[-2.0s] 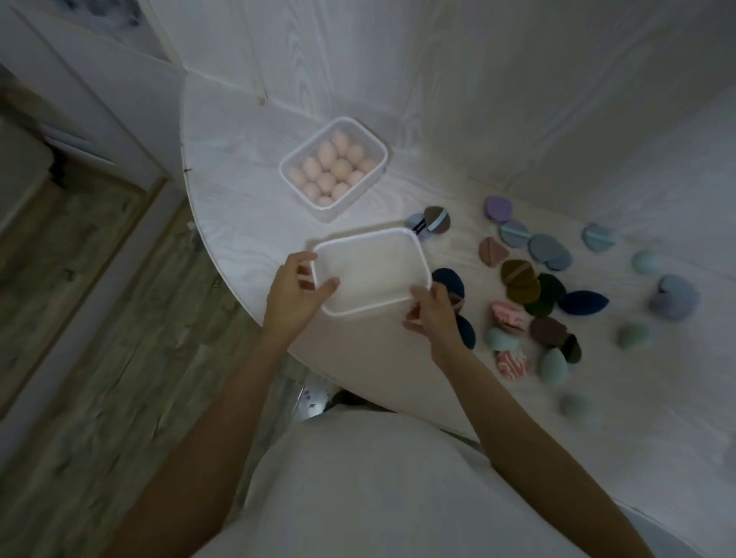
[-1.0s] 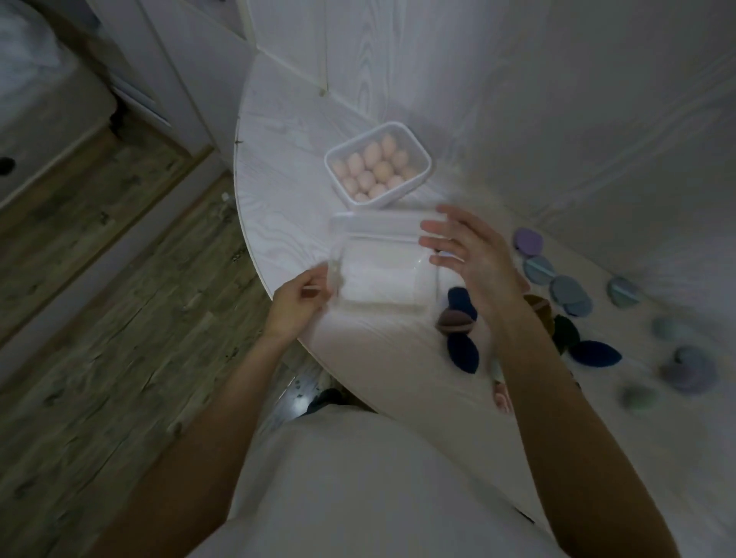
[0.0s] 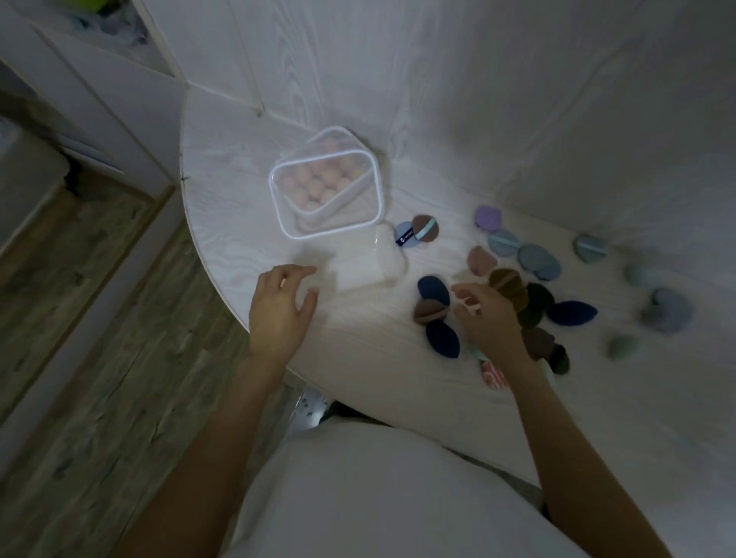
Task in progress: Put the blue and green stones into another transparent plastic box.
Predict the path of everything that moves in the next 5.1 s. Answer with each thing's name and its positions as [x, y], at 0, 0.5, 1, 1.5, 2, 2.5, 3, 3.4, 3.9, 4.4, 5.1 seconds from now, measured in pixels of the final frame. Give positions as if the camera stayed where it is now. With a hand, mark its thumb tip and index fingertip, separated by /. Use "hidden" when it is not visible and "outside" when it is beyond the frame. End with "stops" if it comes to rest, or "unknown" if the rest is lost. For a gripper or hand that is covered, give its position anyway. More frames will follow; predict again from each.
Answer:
navy egg-shaped sponge: [434, 289] [434, 289] [444, 287] [395, 250] [325, 262] [332, 281] [318, 303] [325, 293] stops
navy egg-shaped sponge: [443, 338] [439, 324] [466, 323] [476, 305] [405, 285] [395, 274] [376, 261] [348, 280] [341, 282] [350, 280] [350, 280]
mint green egg-shaped sponge: [493, 348] [493, 348] [493, 348] [493, 348] [493, 348] [493, 348] [493, 348] [493, 348] [493, 348] [496, 353] [429, 295]
mint green egg-shaped sponge: [540, 378] [540, 378] [540, 378] [540, 378] [540, 378] [540, 378] [540, 378] [540, 378] [540, 378] [537, 376] [488, 318]
left hand: [312, 286]/[310, 266] [347, 304]/[357, 285] [444, 284]/[445, 265] [403, 268]/[396, 243] [337, 275]/[337, 245] [336, 290]/[340, 265] [318, 314]/[319, 292] [326, 302]/[327, 280] [334, 300]/[323, 270] [495, 361]/[509, 343] [433, 310]/[431, 290]
right hand: [456, 303]/[453, 292] [439, 331]/[446, 312] [469, 332]/[475, 315] [464, 307]/[480, 289] [391, 296]/[399, 269] [392, 288]/[393, 257] [371, 277]/[372, 254] [347, 278]/[345, 261] [349, 267]/[344, 255] [562, 395]/[563, 382] [496, 330]/[503, 312]

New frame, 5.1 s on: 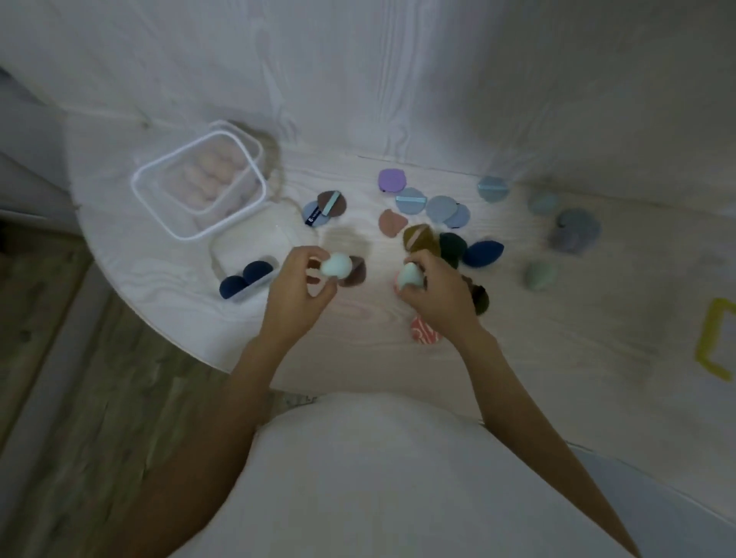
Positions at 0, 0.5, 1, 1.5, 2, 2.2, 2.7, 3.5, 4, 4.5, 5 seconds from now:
clear plastic box with white-rimmed lid: [255, 244] [255, 244] [255, 244] [255, 244] [255, 244] [256, 243] [287, 247] [311, 246] stops
navy egg-shaped sponge: [483, 253] [483, 253] [483, 253] [483, 253] [483, 253] [483, 253] [476, 255] [336, 249] stops
mint green egg-shaped sponge: [336, 266] [281, 256] [278, 270] [278, 270] [323, 275] stops
mint green egg-shaped sponge: [411, 276] [346, 239] [304, 259] [312, 271] [314, 261] stops
mint green egg-shaped sponge: [538, 274] [538, 274] [538, 274] [538, 274] [538, 274] [538, 274] [538, 274] [538, 274] [538, 274] [538, 274] [467, 262]
mint green egg-shaped sponge: [494, 356] [494, 356] [494, 356] [494, 356] [494, 356] [494, 356] [494, 356] [494, 356] [494, 356] [494, 356] [571, 330]
left hand: [334, 278]/[327, 259] [278, 258]/[282, 243] [273, 281]/[275, 265] [273, 278]/[274, 276] [277, 285]/[270, 262] [278, 289]/[269, 264] [299, 287]/[308, 266] [323, 293]/[324, 271] [334, 283]/[322, 256] [481, 297]/[492, 286] [560, 273]/[548, 250]
right hand: [399, 283]/[404, 265] [328, 243]/[324, 223] [307, 262]/[304, 261] [289, 239]/[296, 248] [326, 233]/[318, 228] [397, 251]/[390, 245] [489, 269]/[481, 245] [339, 240]/[335, 232] [345, 239]/[339, 215] [501, 366]/[537, 329] [559, 330]/[578, 324]

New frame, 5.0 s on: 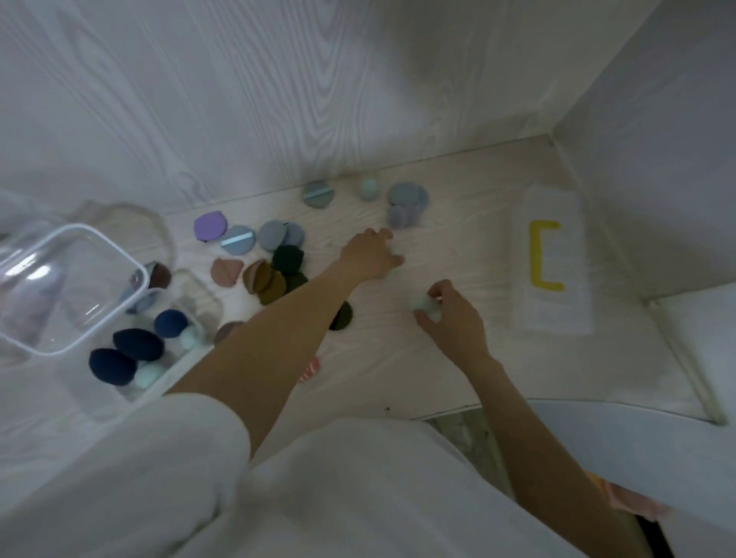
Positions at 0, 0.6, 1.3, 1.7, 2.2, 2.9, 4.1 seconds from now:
mint green egg-shaped sponge: [308, 286] [163, 331] [112, 393] [123, 394] hidden hidden hidden
mint green egg-shaped sponge: [428, 305] [281, 314] [146, 338] [154, 340] [144, 344] [147, 360] [161, 366]
left hand: [401, 253]/[388, 233] [183, 331]/[157, 317] [104, 411]/[114, 380] [124, 399]/[127, 380] [167, 390]/[141, 368] [155, 413]/[135, 385] [150, 405]/[140, 383]
right hand: [416, 310]/[431, 296] [275, 334]/[272, 307] [154, 350]/[137, 329] [166, 348]/[147, 329] [152, 351]/[148, 334] [159, 360]/[149, 350] [170, 359]/[167, 349]

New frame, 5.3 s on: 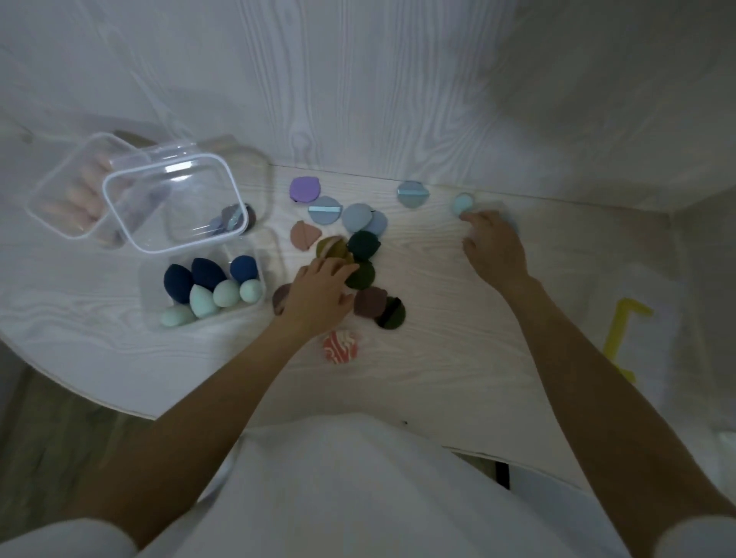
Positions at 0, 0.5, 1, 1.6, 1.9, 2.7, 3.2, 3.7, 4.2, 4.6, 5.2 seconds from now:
clear plastic box with white-rimmed lid: [201, 276] [201, 276] [201, 276] [201, 276] [201, 276] [201, 276] [201, 276] [201, 276] [207, 293] [213, 299] [187, 301]
mint green egg-shaped sponge: [462, 205] [500, 219] [528, 304] [363, 293] [247, 251] [222, 270] [226, 275] hidden hidden hidden [216, 281]
lavender egg-shaped sponge: hidden hidden [495, 241] [202, 273] [129, 253] [150, 273] [161, 282] [172, 266] [148, 262] [167, 300] [170, 287]
left hand: [353, 289]/[357, 261] [382, 283]/[384, 262] [499, 250]/[479, 223] [227, 280]/[220, 278] [164, 261]/[161, 254] [182, 284]/[183, 268] [193, 294]/[191, 276] [194, 305]/[175, 271] [215, 348]/[193, 293] [212, 354]/[190, 322] [170, 317]/[169, 293]
right hand: [469, 237]/[466, 214] [498, 227]/[499, 210] [514, 303]/[525, 294] [351, 309]/[366, 278] [245, 264]/[256, 248] [236, 278]/[221, 264] [231, 271]/[230, 271] [204, 260]/[205, 251] [177, 278]/[178, 258] [200, 307]/[192, 301] [221, 260]/[226, 263]

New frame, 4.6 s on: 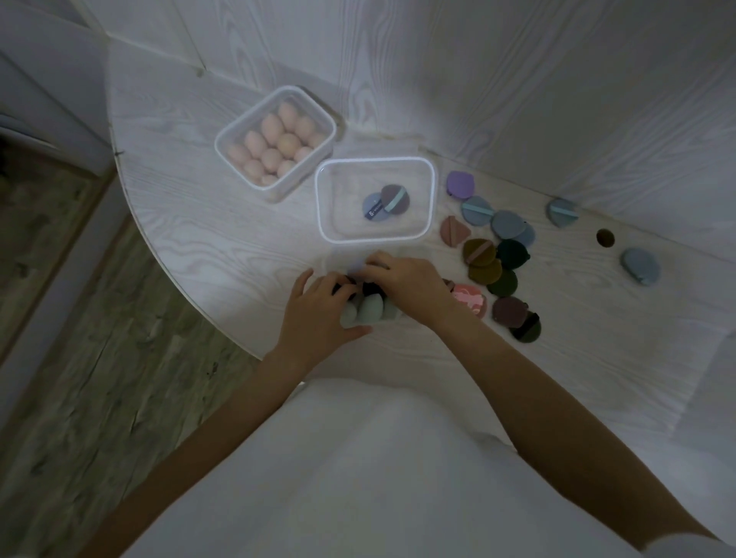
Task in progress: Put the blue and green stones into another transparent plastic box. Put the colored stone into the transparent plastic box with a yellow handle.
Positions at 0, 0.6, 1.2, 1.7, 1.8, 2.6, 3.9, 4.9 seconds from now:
clear plastic box with white-rimmed lid: [374, 276] [376, 277] [386, 270] [384, 282] [384, 283] [236, 102] hidden outside
clear plastic box with yellow handle: outside outside outside outside outside outside outside [590, 374]
left hand: [367, 330]/[350, 294] [362, 290]/[355, 265] [307, 196]/[338, 210] [353, 306]/[334, 254] [354, 305]/[334, 253] [235, 166]/[216, 160] [658, 362]/[654, 351] [631, 409]/[601, 359]
right hand: [372, 283]/[358, 274] [415, 244]/[414, 248] [481, 194]/[445, 203] [387, 314]/[399, 268] [385, 317]/[398, 271] [322, 119]/[328, 93] [722, 431]/outside [653, 424]/[650, 437]

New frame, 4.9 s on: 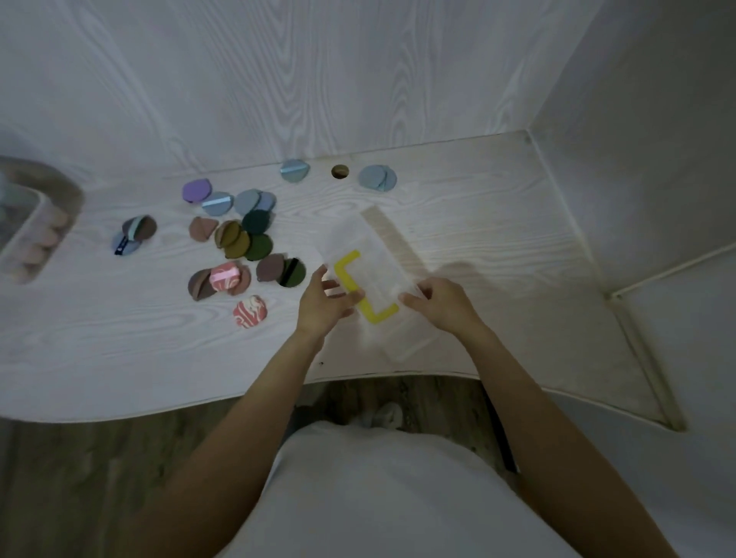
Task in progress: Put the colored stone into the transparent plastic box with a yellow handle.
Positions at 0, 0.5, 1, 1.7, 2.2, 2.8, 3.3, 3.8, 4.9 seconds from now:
clear plastic box with yellow handle: [375, 284] [375, 256] [377, 260] [376, 267] [386, 278] [404, 272] [405, 264] stops
pink and white swirl puff: [250, 312] [250, 312] [250, 312] [250, 312] [250, 312] [250, 312] [248, 311] [246, 311] [392, 275]
pink patterned puff with ribbon: [225, 276] [225, 276] [225, 276] [225, 276] [225, 276] [225, 276] [225, 276] [227, 277] [339, 273]
left hand: [363, 291]/[336, 265] [396, 322]/[370, 266] [372, 319]/[375, 265] [365, 319]/[375, 254] [345, 265]/[349, 228] [342, 286]/[326, 280] [282, 279]/[280, 264] [211, 264]/[203, 248] [331, 273]/[339, 271]
right hand: [398, 294]/[413, 308] [420, 273]/[418, 283] [405, 255]/[406, 263] [398, 284]/[424, 256] [430, 269]/[465, 226] [475, 297]/[482, 256] [368, 273]/[359, 254] [232, 314]/[246, 272] [397, 277]/[402, 265]

